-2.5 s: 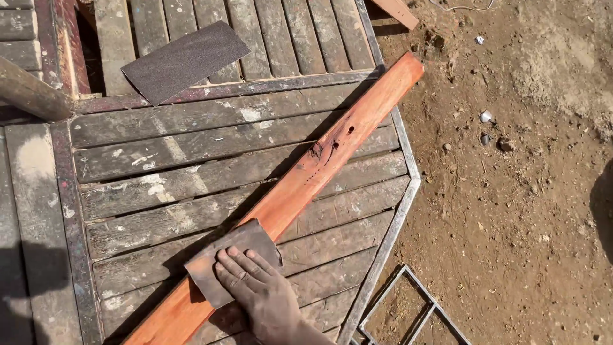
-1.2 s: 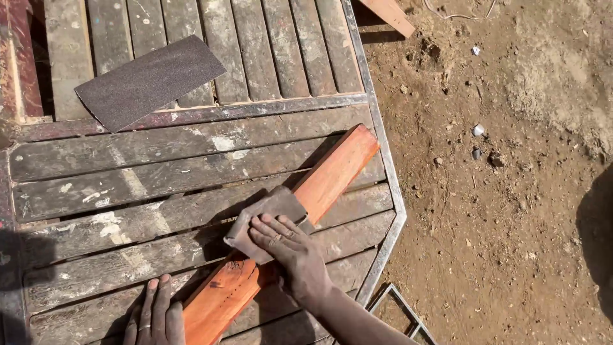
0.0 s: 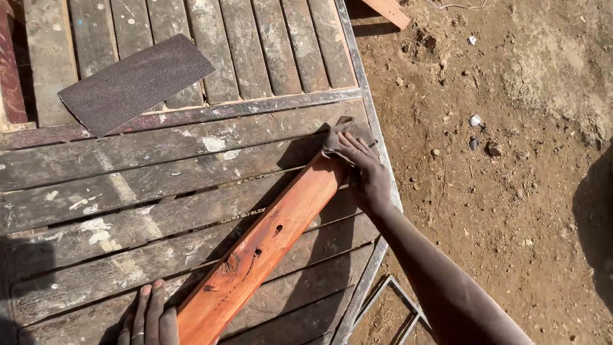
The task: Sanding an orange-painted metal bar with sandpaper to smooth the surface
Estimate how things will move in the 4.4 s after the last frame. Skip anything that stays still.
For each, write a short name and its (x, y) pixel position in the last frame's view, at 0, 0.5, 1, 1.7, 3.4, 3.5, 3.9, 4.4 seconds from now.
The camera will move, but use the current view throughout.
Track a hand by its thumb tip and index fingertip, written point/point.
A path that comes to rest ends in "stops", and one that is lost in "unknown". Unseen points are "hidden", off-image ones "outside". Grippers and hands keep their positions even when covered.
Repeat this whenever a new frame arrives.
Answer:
long orange bar: (261, 244) (264, 243) (283, 222) (257, 255) (275, 244) (250, 249) (183, 273) (94, 300)
folded pink-backed sandpaper: (347, 139) (363, 157) (260, 279) (360, 149) (238, 296) outside (347, 318) outside
left hand: (168, 311)/(171, 319) (168, 312)/(168, 319) (167, 308)/(169, 318) (218, 340)/(175, 312) (207, 344)/(178, 299) outside/(172, 293) (152, 318)/(147, 289) outside
right hand: (356, 176)/(340, 148) (344, 193)/(336, 192) (270, 300)/(255, 284) (323, 202)/(318, 179) (258, 313)/(240, 307) outside (365, 337)/(361, 324) outside

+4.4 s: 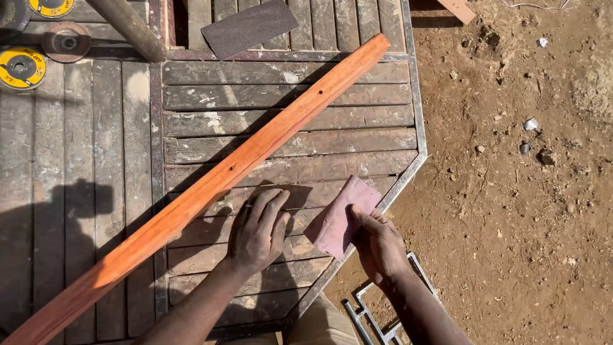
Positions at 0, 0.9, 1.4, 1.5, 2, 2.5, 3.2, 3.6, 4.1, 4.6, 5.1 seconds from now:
long orange bar: (196, 199) (196, 199) (196, 199) (196, 199) (196, 199) (196, 199) (253, 193) stops
folded pink-backed sandpaper: (343, 217) (258, 331) outside outside outside (389, 201) (317, 79) (348, 50) (386, 45) (355, 66) (376, 45)
left hand: (287, 215)/(285, 191) outside/(198, 296) outside outside outside (241, 223)/(229, 204) (248, 173)/(233, 146) (250, 170)/(234, 147) (248, 173)/(231, 149) stops
right hand: (352, 209)/(362, 220) (293, 335)/(311, 285) outside/(279, 343) outside outside/(267, 334) (389, 191)/(391, 198) (321, 101)/(310, 77) (350, 57)/(342, 44) (391, 41)/(394, 56) (353, 45)/(363, 66) (368, 35)/(373, 52)

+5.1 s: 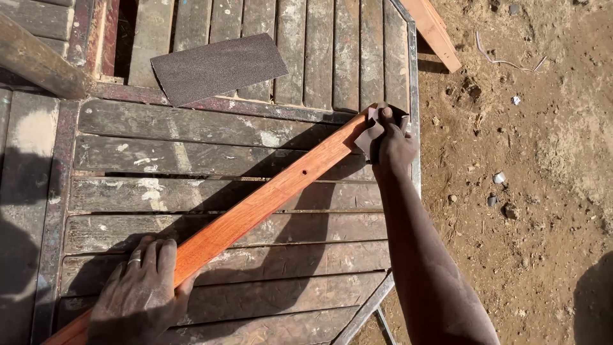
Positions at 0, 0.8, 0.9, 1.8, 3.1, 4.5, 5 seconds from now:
long orange bar: (211, 241) (211, 246) (211, 247) (217, 248) (212, 248) (183, 272) (190, 275)
folded pink-backed sandpaper: (379, 130) (336, 157) (339, 164) (384, 131) (234, 271) (224, 238) (203, 249)
left hand: (187, 284)/(165, 248) (192, 286)/(168, 252) (191, 282)/(168, 250) (193, 282)/(171, 247) (185, 286)/(166, 258) outside outside
right hand: (372, 118)/(374, 135) (352, 135)/(353, 154) (348, 148)/(353, 161) (386, 126)/(385, 130) (242, 237)/(261, 258) (222, 231)/(226, 250) (185, 230)/(221, 239)

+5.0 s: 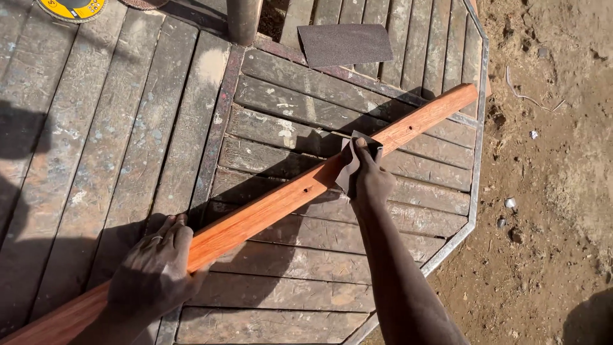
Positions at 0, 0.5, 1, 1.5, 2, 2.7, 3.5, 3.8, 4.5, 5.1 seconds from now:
long orange bar: (244, 224) (237, 228) (238, 224) (207, 240) (154, 279) (150, 269) (157, 270) (143, 283) (78, 314) (30, 340)
folded pink-backed sandpaper: (355, 163) (318, 190) (203, 273) (243, 238) (259, 241) (68, 341) (110, 324) (216, 258) outside outside
left hand: (205, 257)/(188, 222) (208, 259)/(190, 226) (196, 242)/(186, 229) (199, 256)/(180, 225) outside outside outside outside outside outside
right hand: (356, 142)/(363, 161) (322, 166)/(350, 182) (233, 227)/(258, 235) (249, 220)/(263, 229) (256, 223)/(270, 258) (82, 294)/(118, 333) (139, 281)/(154, 315) (212, 243)/(215, 282) outside outside/(74, 344)

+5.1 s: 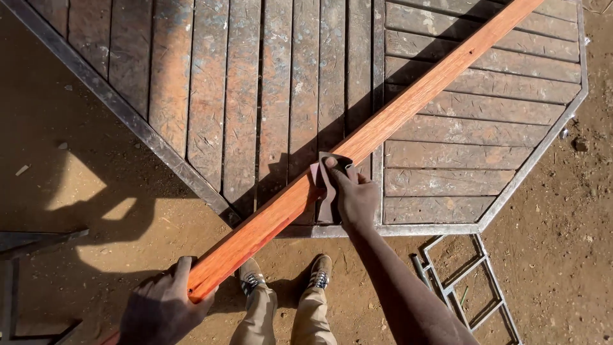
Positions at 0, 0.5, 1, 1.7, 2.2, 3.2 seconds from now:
long orange bar: (302, 195) (298, 196) (301, 197) (296, 196) (291, 200) (330, 185)
folded pink-backed sandpaper: (328, 185) (329, 192) (259, 265) (337, 179) (314, 183) (372, 165)
left hand: (210, 293)/(187, 270) (208, 296)/(185, 276) (206, 295)/(187, 263) (207, 295)/(187, 271) (207, 297)/(182, 272) (276, 254)/(252, 229)
right hand: (321, 175)/(343, 185) (324, 188)/(333, 198) (267, 232)/(279, 254) (332, 167)/(333, 188) (304, 160)/(319, 192) (365, 140)/(375, 161)

